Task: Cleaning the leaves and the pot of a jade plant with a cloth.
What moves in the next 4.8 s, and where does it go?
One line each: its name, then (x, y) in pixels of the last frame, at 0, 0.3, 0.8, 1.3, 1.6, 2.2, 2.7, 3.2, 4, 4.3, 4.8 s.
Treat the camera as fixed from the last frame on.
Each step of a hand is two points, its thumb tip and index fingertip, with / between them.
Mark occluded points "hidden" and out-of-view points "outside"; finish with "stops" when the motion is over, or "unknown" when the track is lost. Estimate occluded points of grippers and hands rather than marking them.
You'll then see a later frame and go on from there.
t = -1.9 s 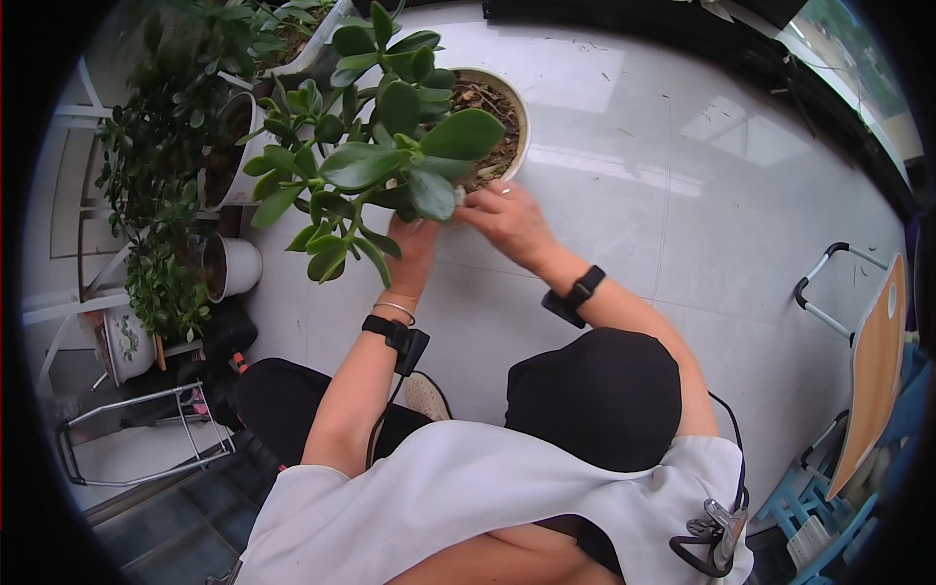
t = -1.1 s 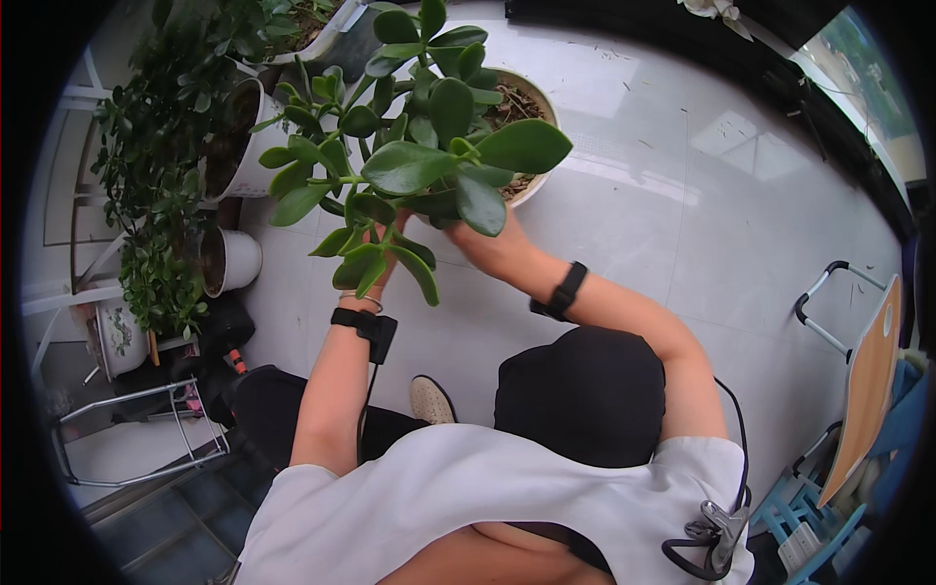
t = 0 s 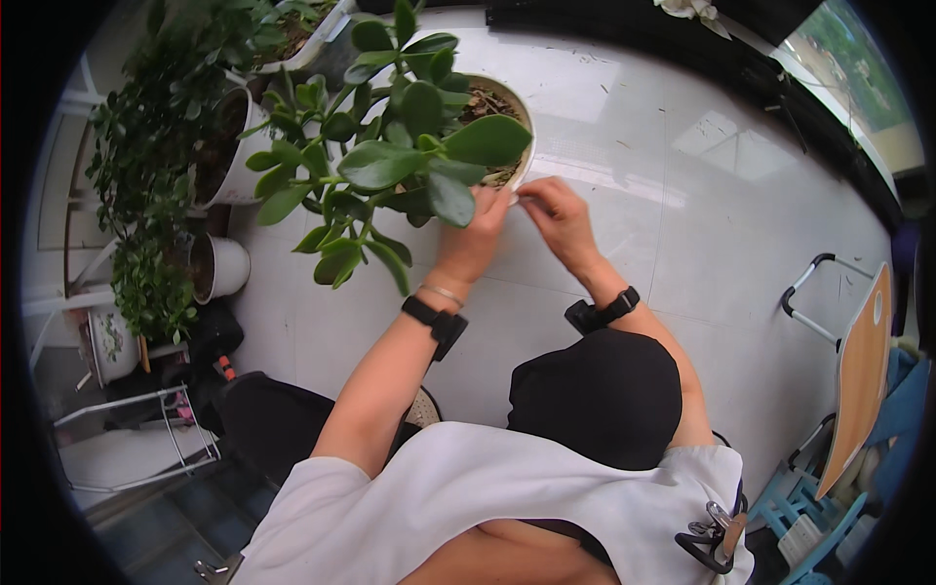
white cloth: (512, 199) (510, 214) (513, 158) (510, 123) (514, 143) (513, 161) (521, 141) (509, 165) (498, 202) (492, 193) (478, 222)
left hand: (500, 207)/(508, 194) (459, 225)/(471, 206) (505, 197)/(507, 183) (523, 165)/(515, 154) (513, 187)/(510, 175) (495, 207)/(500, 183) (501, 167)/(504, 149) (496, 202)/(512, 183) (484, 214)/(479, 207) (461, 207)/(462, 199) (436, 223)/(433, 214)
right hand: (527, 203)/(524, 191) (535, 203)/(538, 193) (524, 151)/(523, 139) (513, 118)/(499, 113) (522, 144)/(525, 119) (515, 165)/(525, 145) (543, 126)/(543, 109) (525, 150)/(526, 124) (521, 175)/(520, 147) (521, 162)/(522, 128) (510, 191)/(516, 155)

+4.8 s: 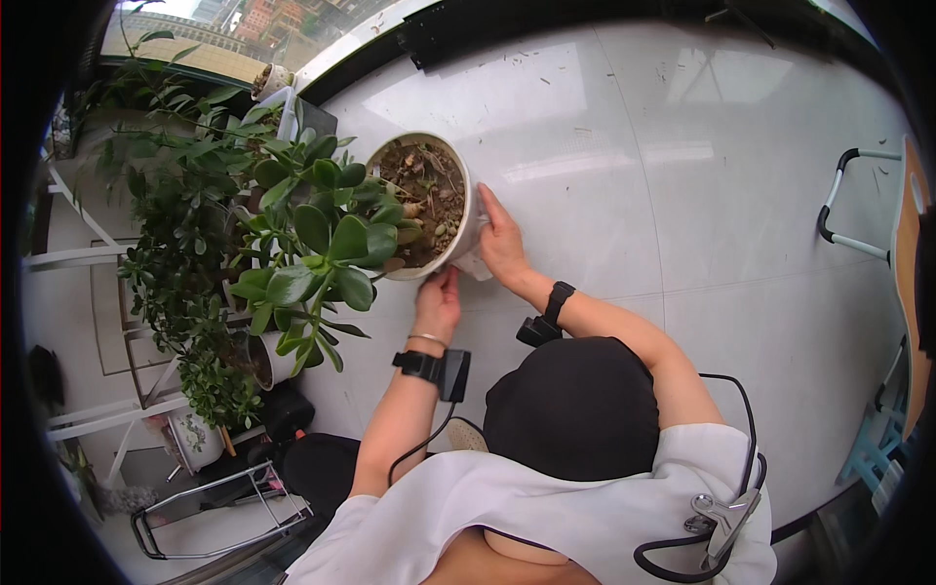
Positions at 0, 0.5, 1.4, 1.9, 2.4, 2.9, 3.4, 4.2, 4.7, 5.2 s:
jade plant in white pot: (376, 212) (376, 212) (376, 212) (389, 209) (440, 179) stops
white cloth: (474, 257) (481, 258) (448, 268) (451, 273) (512, 231) (508, 236) (515, 226) (518, 240) (496, 241) (503, 228)
left hand: (440, 268)/(438, 261) (448, 266)/(447, 260) (392, 272)/(394, 261) (407, 268)/(410, 263) (481, 249)/(474, 241) (487, 253)/(490, 241) (500, 255)/(495, 250) (475, 254)/(476, 249) (454, 259)/(448, 246) (483, 241)/(477, 235)
right hand: (488, 221)/(482, 185) (498, 223)/(492, 193) (469, 255)/(463, 246) (479, 218)/(487, 223) (530, 170)/(527, 155) (520, 218)/(516, 209) (537, 203)/(537, 195) (525, 218)/(528, 202) (512, 201)/(515, 193) (509, 205)/(512, 197)

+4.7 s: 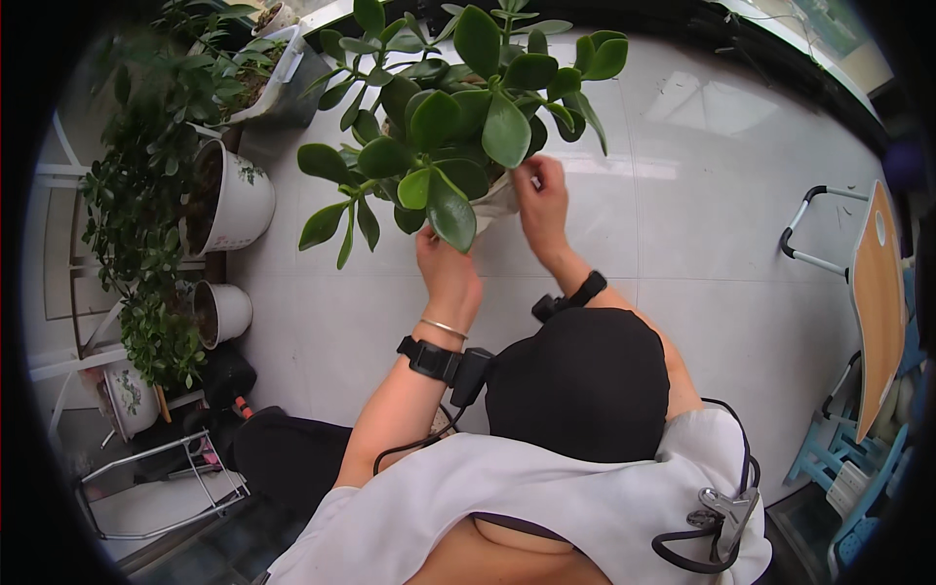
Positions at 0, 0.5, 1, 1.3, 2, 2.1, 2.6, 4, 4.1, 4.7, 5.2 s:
jade plant in white pot: (446, 139) (446, 139) (446, 139) (446, 139) (446, 139) (446, 139) (446, 139) (446, 139) (465, 127) (462, 158) (462, 158)
white cloth: (494, 203) (503, 192) (482, 212) (469, 225) (463, 236) (453, 237) (524, 180) (472, 214) (470, 227) (512, 260) (503, 264)
left hand: (449, 216)/(443, 204) (480, 202)/(473, 197) (482, 212)/(483, 197) (444, 217)/(447, 197) (428, 234)/(426, 227) (409, 232)/(407, 229) (447, 210)/(451, 200) (428, 200)/(423, 189) (443, 211)/(441, 206) (496, 259)/(492, 260) (484, 265)/(482, 256)
right hand: (517, 167)/(520, 161) (513, 171)/(516, 164) (504, 200)/(505, 192) (482, 210)/(484, 200) (508, 210)/(510, 208) (512, 203)/(514, 200) (507, 199)/(518, 186) (515, 174)/(528, 149) (528, 161)/(533, 142) (549, 181)/(545, 168) (512, 241)/(511, 228)

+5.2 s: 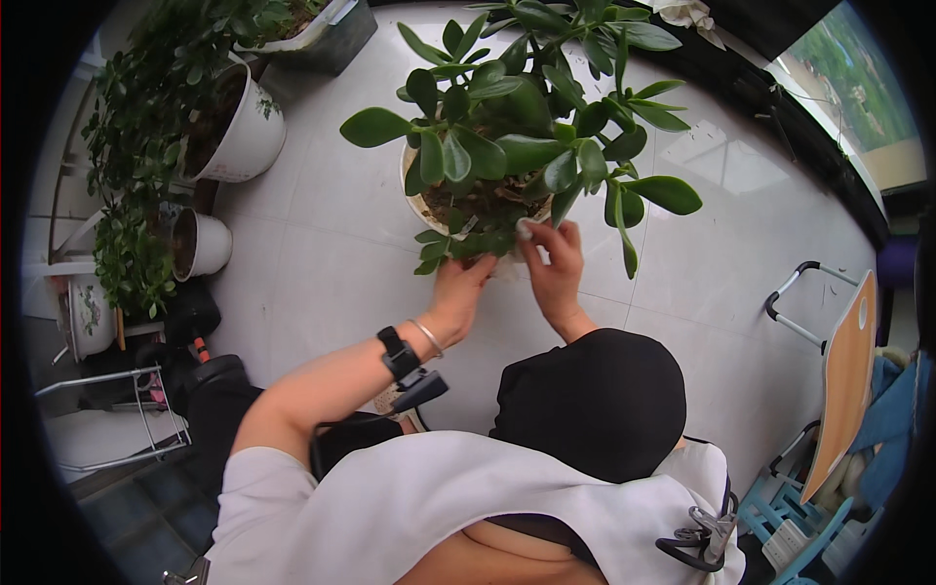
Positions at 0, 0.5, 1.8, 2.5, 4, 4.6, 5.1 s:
white cloth: (510, 259) (455, 224) (433, 234) hidden (565, 296) (493, 322) (444, 296)
left hand: (492, 255)/(490, 246) (450, 254)/(461, 238) (427, 217)/(422, 206) (435, 198)/(439, 189) (456, 221)/(452, 228) (459, 201)/(465, 212) (412, 183)/(439, 192)
right hand: (525, 239)/(528, 226) (495, 258)/(482, 250) (531, 235)/(525, 235) (518, 239)/(513, 232) (559, 273)/(553, 268) (496, 288)/(491, 283) (433, 291)/(439, 271)

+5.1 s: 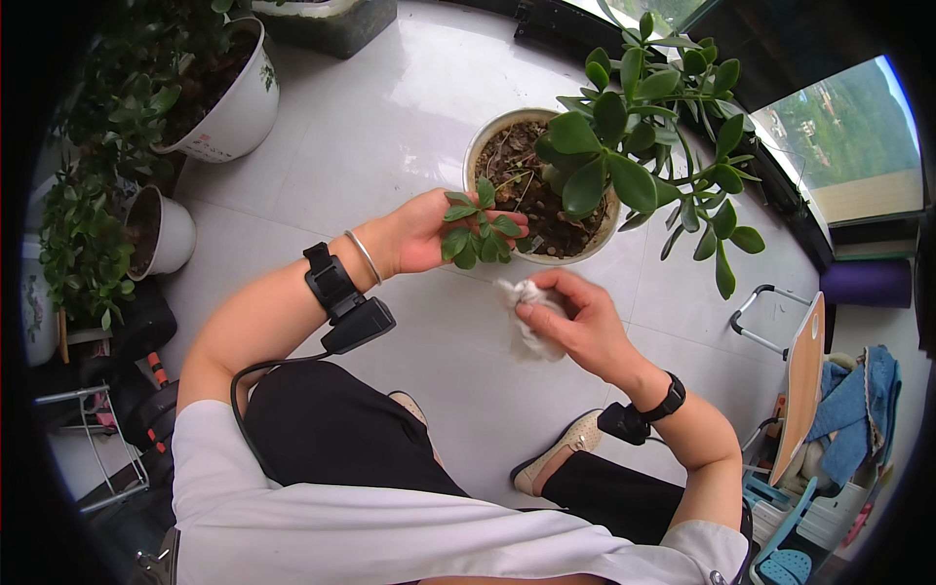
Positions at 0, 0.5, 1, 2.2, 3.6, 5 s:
white cloth: (532, 317) (446, 262) (515, 301) (483, 232) (519, 342) (458, 179)
left hand: (479, 193)/(511, 207) (485, 203)/(511, 217) (503, 208)/(515, 203) (493, 206)/(517, 221) (485, 154)/(501, 146) (469, 141)/(475, 141)
right hand: (524, 313)/(521, 291) (454, 281)/(454, 253) (528, 315)/(522, 294) (491, 255)/(491, 230) (522, 347)/(513, 333) (475, 227)/(470, 213)

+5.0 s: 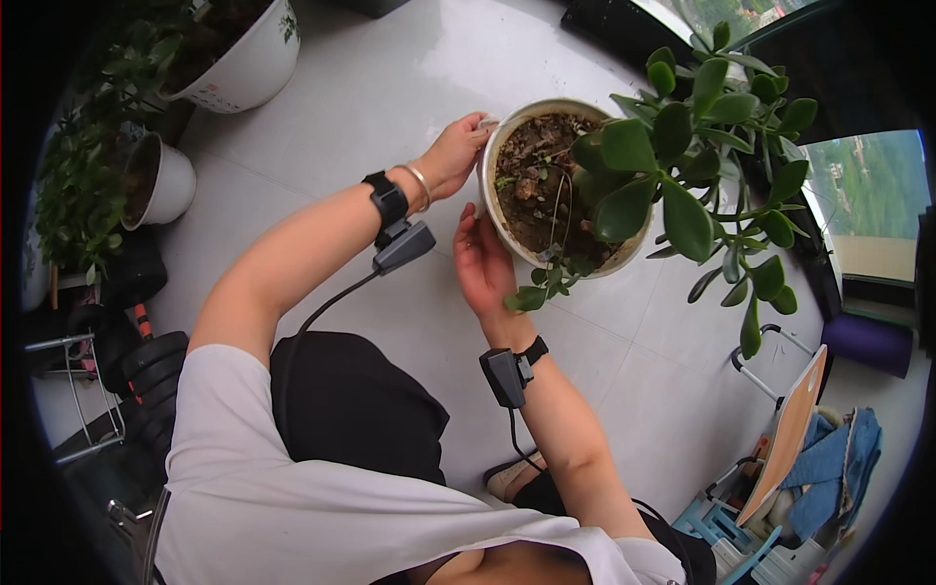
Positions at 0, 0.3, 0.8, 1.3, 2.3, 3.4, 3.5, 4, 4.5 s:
white cloth: (481, 164) (483, 188) (491, 170) (482, 211) (492, 213) (495, 206) (483, 209) (494, 198) (573, 310)
left hand: (500, 125)/(506, 125) (504, 134)/(509, 145) (534, 110)/(545, 110) (499, 167)/(499, 176) (496, 209)/(497, 205) (498, 204)/(500, 201) (491, 209)/(491, 206) (498, 206)/(502, 200) (476, 159)/(480, 179)
right hand: (491, 220)/(488, 203) (486, 212)/(478, 203) (486, 189)/(480, 174) (484, 234)/(484, 216) (556, 264)/(549, 254) (556, 255)/(553, 249) (553, 253)/(551, 244) (564, 263)/(563, 255) (636, 268)/(620, 268)

